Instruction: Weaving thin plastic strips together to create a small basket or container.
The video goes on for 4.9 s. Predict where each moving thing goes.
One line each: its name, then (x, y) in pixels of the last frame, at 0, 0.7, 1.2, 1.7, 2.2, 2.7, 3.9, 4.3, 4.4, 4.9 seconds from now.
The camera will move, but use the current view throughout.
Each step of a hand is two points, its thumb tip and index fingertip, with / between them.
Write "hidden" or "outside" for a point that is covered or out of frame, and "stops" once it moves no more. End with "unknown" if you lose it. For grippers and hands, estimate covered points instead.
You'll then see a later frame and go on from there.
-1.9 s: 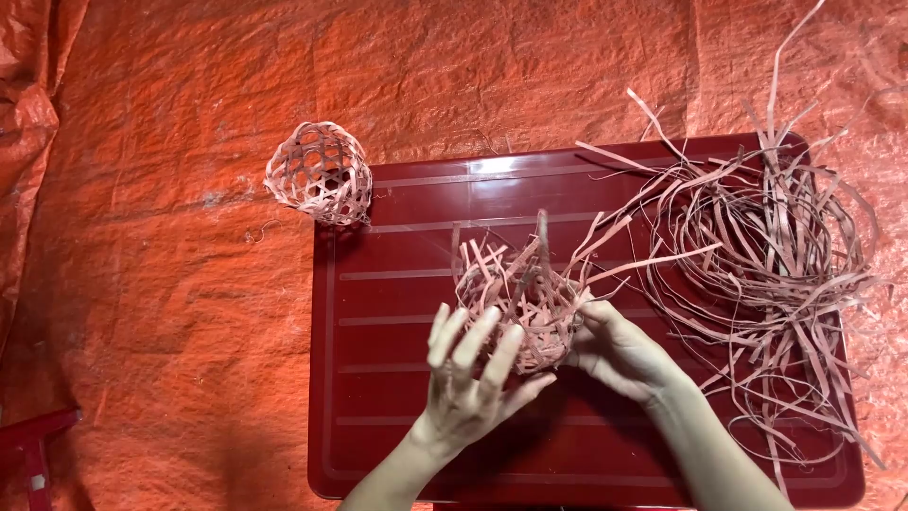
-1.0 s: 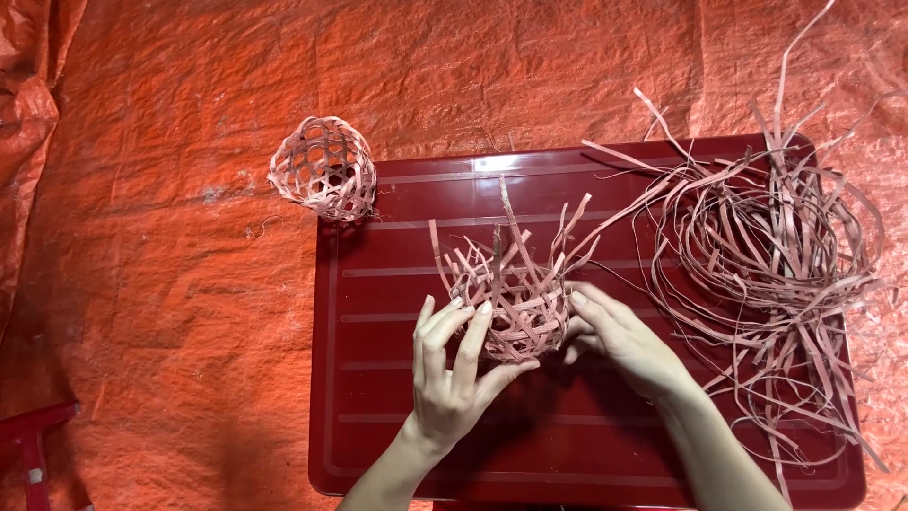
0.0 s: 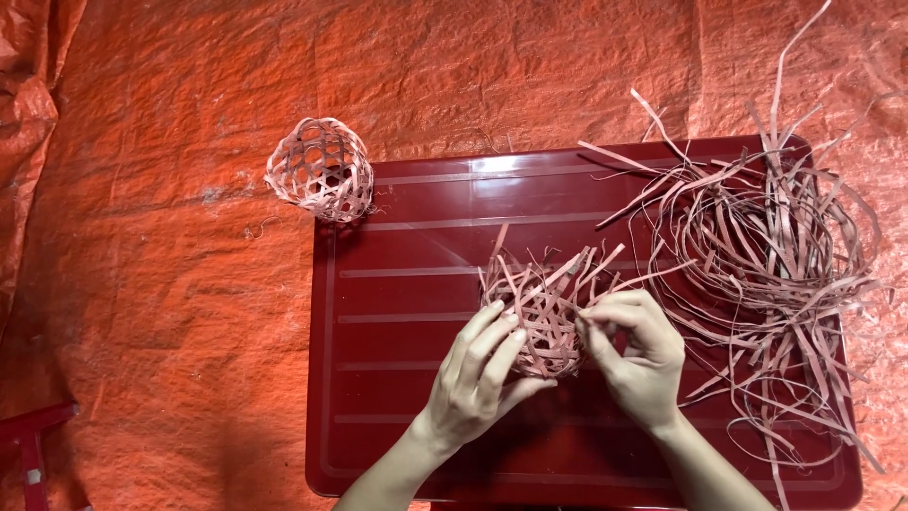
unfinished pink woven basket: (536, 321) (539, 323) (532, 320) (533, 323) (532, 324) (532, 321) (528, 313) (529, 313) (529, 313) (511, 308)
left hand: (556, 381)/(521, 338) (554, 385)/(521, 341) (553, 384)/(520, 338) (553, 386)/(526, 344) (555, 386)/(529, 344) (550, 382)/(526, 340) (550, 373)/(522, 335) (550, 375)/(521, 337) (550, 376)/(522, 333) (524, 365)/(480, 316)
right hand: (583, 323)/(587, 313) (589, 351)/(584, 345) (560, 364)/(569, 355) (564, 337)/(580, 342) (558, 343)/(571, 343) (546, 364)/(553, 320) (559, 324)/(568, 300) (550, 334)/(558, 308) (547, 339)/(556, 309) (543, 371)/(553, 334)

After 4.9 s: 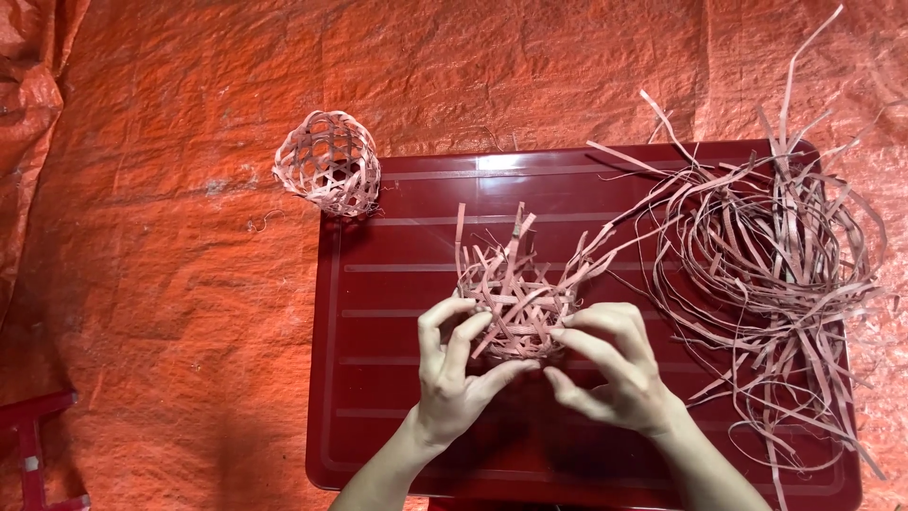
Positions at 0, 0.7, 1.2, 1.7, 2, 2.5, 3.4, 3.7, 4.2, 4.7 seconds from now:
unfinished pink woven basket: (516, 305) (535, 310) (533, 312) (529, 307) (535, 312) (534, 311) (527, 299) stops
left hand: (529, 363)/(486, 313) (546, 370)/(515, 330) (552, 370)/(522, 339) (546, 364)/(516, 335) (553, 375)/(525, 341) (554, 371)/(526, 342) (543, 358)/(518, 339) (537, 355)/(531, 346) (534, 351)/(536, 343) (542, 355)/(521, 336)
right hand: (547, 369)/(559, 332) (610, 308)/(603, 296) (606, 324)/(595, 308) (604, 321)/(602, 314) (587, 330)/(602, 297) (602, 306)/(609, 274) (596, 325)/(591, 321) (594, 319)/(593, 321) (585, 311)/(583, 324) (589, 303)/(573, 283)

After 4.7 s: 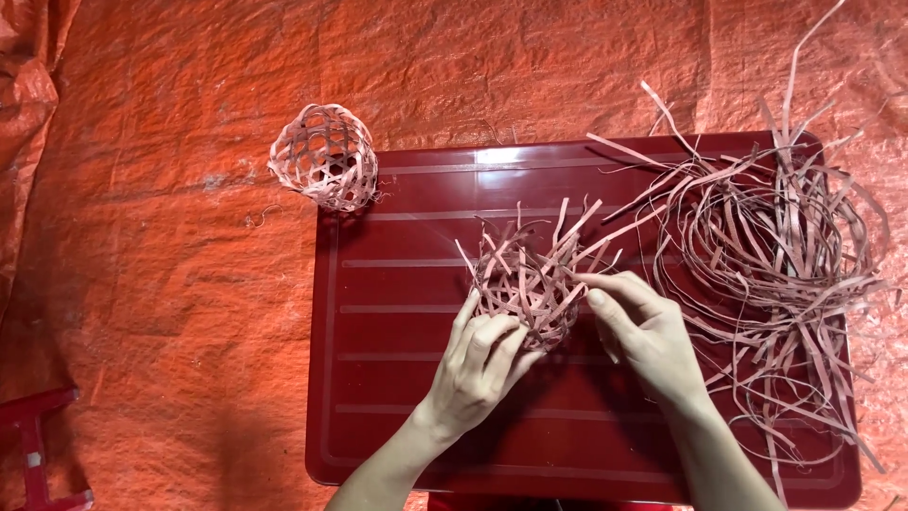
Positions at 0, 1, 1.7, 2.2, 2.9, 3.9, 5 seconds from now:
unfinished pink woven basket: (528, 294) (537, 300) (543, 307) (544, 303) (546, 307) (553, 308) (557, 305)
left hand: (543, 351)/(522, 331) (542, 356)/(510, 304) (529, 371)/(522, 318) (522, 371)/(515, 310) (556, 365)/(518, 311) (554, 362)/(525, 307) (555, 360)/(532, 306)
right hand: (590, 298)/(574, 278) (539, 360)/(533, 348) (529, 379)/(525, 377) (529, 391)/(516, 375) (591, 325)/(576, 311) (611, 301)/(613, 288) (610, 302)/(619, 291)

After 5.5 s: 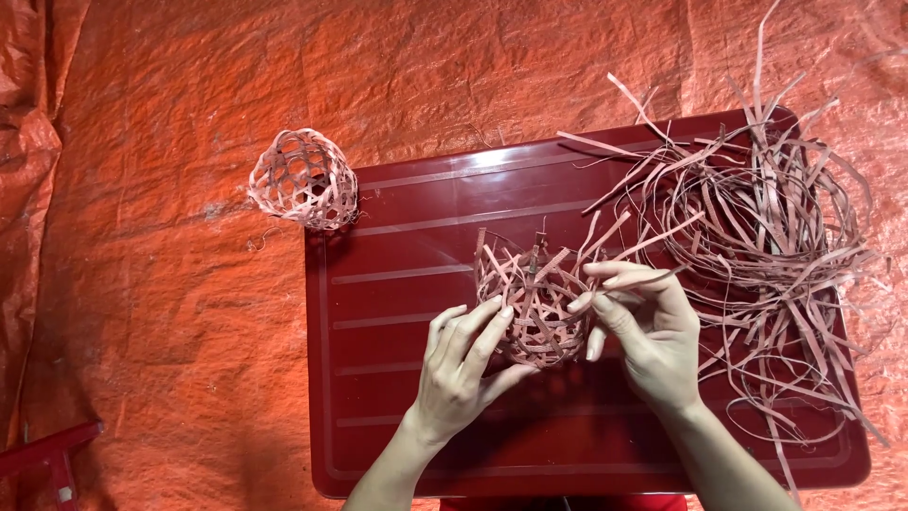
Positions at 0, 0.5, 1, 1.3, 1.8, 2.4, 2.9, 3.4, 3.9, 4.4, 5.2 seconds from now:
unfinished pink woven basket: (536, 309) (536, 306) (541, 312) (543, 312) (518, 314) (509, 320) (491, 338) (496, 341) (490, 336) (510, 314) (518, 328)
left hand: (536, 363)/(507, 313) (536, 359)/(521, 323) (537, 369)/(512, 311) (545, 369)/(529, 320) (541, 383)/(518, 345) (549, 399)/(487, 328) (498, 360)/(472, 320) (510, 368)/(487, 334) (508, 369)/(484, 341) (491, 352)/(500, 340) (534, 383)/(508, 315)
right hand: (599, 302)/(610, 290) (606, 304)/(604, 299) (618, 298)/(602, 259) (592, 308)/(581, 295) (544, 334)/(554, 314) (538, 338)/(536, 313) (525, 361)/(511, 346) (534, 353)/(518, 337) (533, 389)/(524, 376) (557, 344)/(562, 332) (558, 349)/(555, 343)

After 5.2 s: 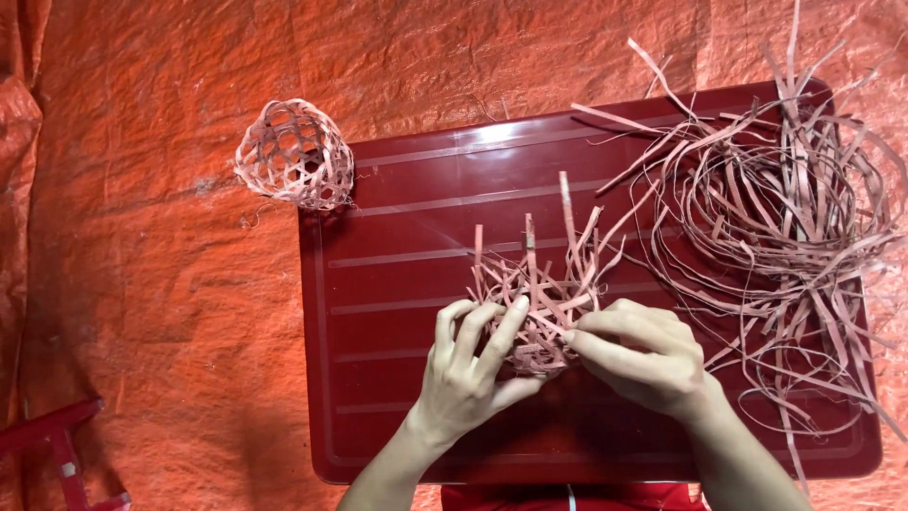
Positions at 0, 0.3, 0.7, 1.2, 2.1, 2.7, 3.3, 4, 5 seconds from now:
unfinished pink woven basket: (532, 321) (524, 316) (523, 308) (511, 321) (493, 329) (490, 330) (493, 329) (500, 318) (498, 318)
left hand: (547, 379)/(520, 307) (542, 369)/(528, 314) (539, 361)/(522, 308) (502, 387)/(514, 335) (514, 370)/(510, 364) (512, 360)/(508, 354) (519, 369)/(519, 356) (557, 406)/(511, 310) (534, 373)/(502, 319)
right hand: (576, 344)/(572, 339) (571, 350)/(563, 335) (575, 326)/(561, 315) (552, 345)/(550, 340) (537, 359)/(536, 356) (538, 355)/(534, 354) (539, 351)/(535, 353) (555, 332)/(550, 332) (554, 330)/(550, 330)

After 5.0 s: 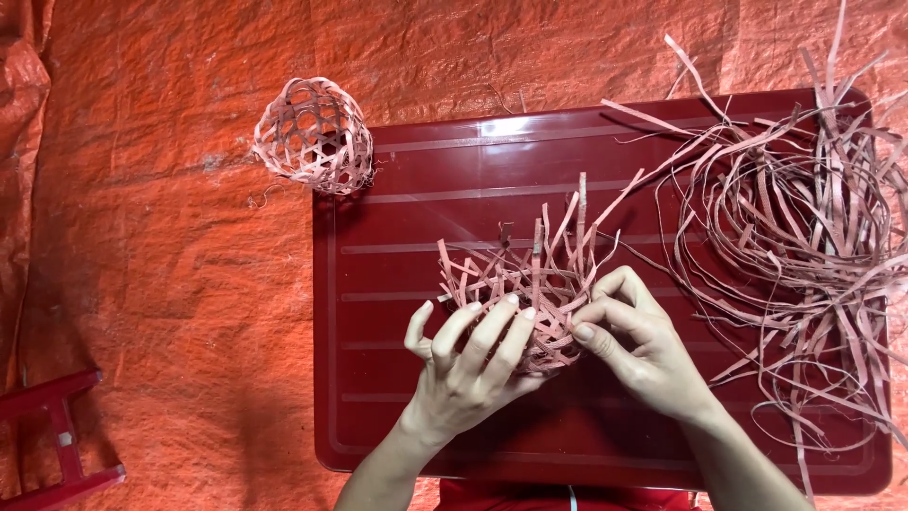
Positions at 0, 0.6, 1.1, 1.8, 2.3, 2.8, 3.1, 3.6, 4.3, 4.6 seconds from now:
unfinished pink woven basket: (521, 315) (519, 308) (575, 308) (565, 318) (562, 317) (562, 311) (561, 312) (553, 313) (537, 327) (526, 332)
left hand: (557, 373)/(526, 316) (551, 343)/(547, 335) (546, 399)/(436, 319) (551, 382)/(504, 314) (558, 376)/(529, 325) (560, 355)/(555, 308) (553, 345)/(559, 312) (527, 340)/(555, 314) (561, 372)/(526, 315) (539, 353)/(528, 323)
right hand: (577, 330)/(571, 330) (574, 333)/(569, 331) (654, 299)/(637, 296) (627, 282)/(614, 268) (646, 296)/(639, 282) (603, 308)/(604, 295) (595, 313)/(599, 305) (594, 315)/(597, 307) (571, 344)/(572, 330) (565, 350)/(563, 340)

